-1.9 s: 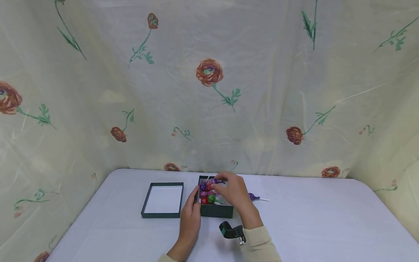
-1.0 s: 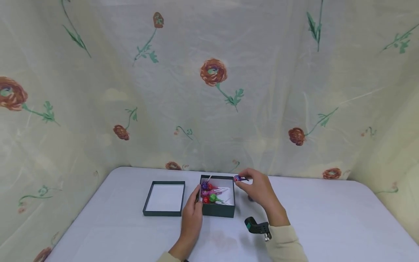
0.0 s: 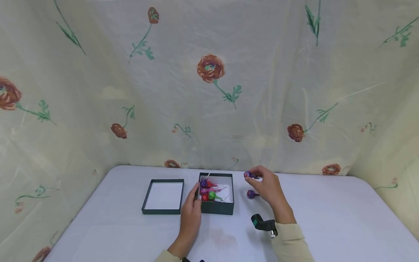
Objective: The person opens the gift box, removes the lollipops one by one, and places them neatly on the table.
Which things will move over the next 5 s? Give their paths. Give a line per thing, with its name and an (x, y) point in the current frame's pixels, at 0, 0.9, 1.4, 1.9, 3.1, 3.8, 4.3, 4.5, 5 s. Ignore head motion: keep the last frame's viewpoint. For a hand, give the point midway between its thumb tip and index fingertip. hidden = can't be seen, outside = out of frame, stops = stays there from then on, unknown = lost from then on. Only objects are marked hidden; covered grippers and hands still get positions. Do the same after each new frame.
purple lollipop with white stick: (249, 175) (253, 179) (251, 184) stops
right hand: (250, 172) (253, 175) (252, 179) (251, 181) (251, 180) (249, 173) (240, 171) (235, 171) (224, 174)

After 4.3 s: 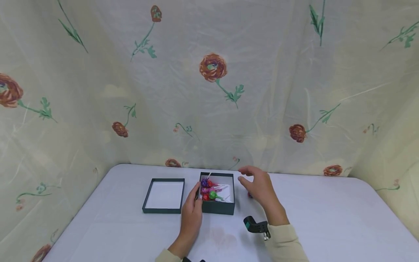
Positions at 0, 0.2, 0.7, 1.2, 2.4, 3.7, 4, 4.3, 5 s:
purple lollipop with white stick: (204, 182) (204, 182) (204, 182) (204, 182) (204, 183) (205, 183) (205, 183) (206, 181) (210, 176)
right hand: (242, 171) (237, 171) (225, 174) (219, 177) (211, 179) (210, 179) (210, 179) (211, 178) (214, 173)

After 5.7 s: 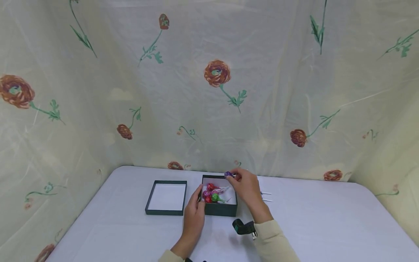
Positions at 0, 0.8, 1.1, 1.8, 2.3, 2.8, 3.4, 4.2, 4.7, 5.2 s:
purple lollipop with white stick: (229, 175) (248, 175) (251, 175) (257, 181) (254, 184) stops
right hand: (232, 172) (249, 171) (253, 172) (258, 176) (256, 179) (257, 181) (258, 183) stops

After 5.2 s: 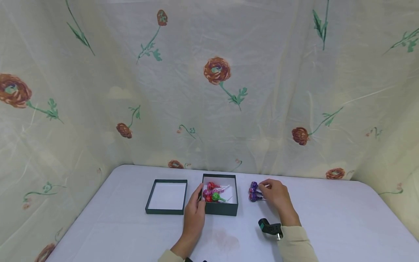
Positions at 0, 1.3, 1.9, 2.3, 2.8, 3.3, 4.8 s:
right hand: (262, 182) (234, 177) (218, 184) (214, 191) (213, 195) stops

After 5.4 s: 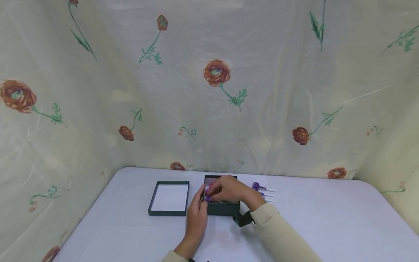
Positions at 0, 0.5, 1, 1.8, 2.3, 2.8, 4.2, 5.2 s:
purple lollipop with white stick: (208, 198) (217, 191) (231, 187) (252, 198) (258, 201) (256, 206) stops
right hand: (215, 194) (221, 185) (235, 181) (255, 192) (260, 196) (259, 198) (264, 197) (261, 194)

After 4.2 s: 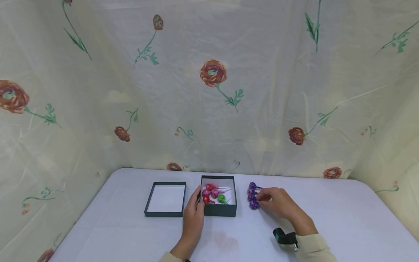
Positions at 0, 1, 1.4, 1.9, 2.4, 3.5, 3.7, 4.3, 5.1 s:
right hand: (260, 197) (257, 194) (249, 194) (235, 189) (220, 185) (211, 192) stops

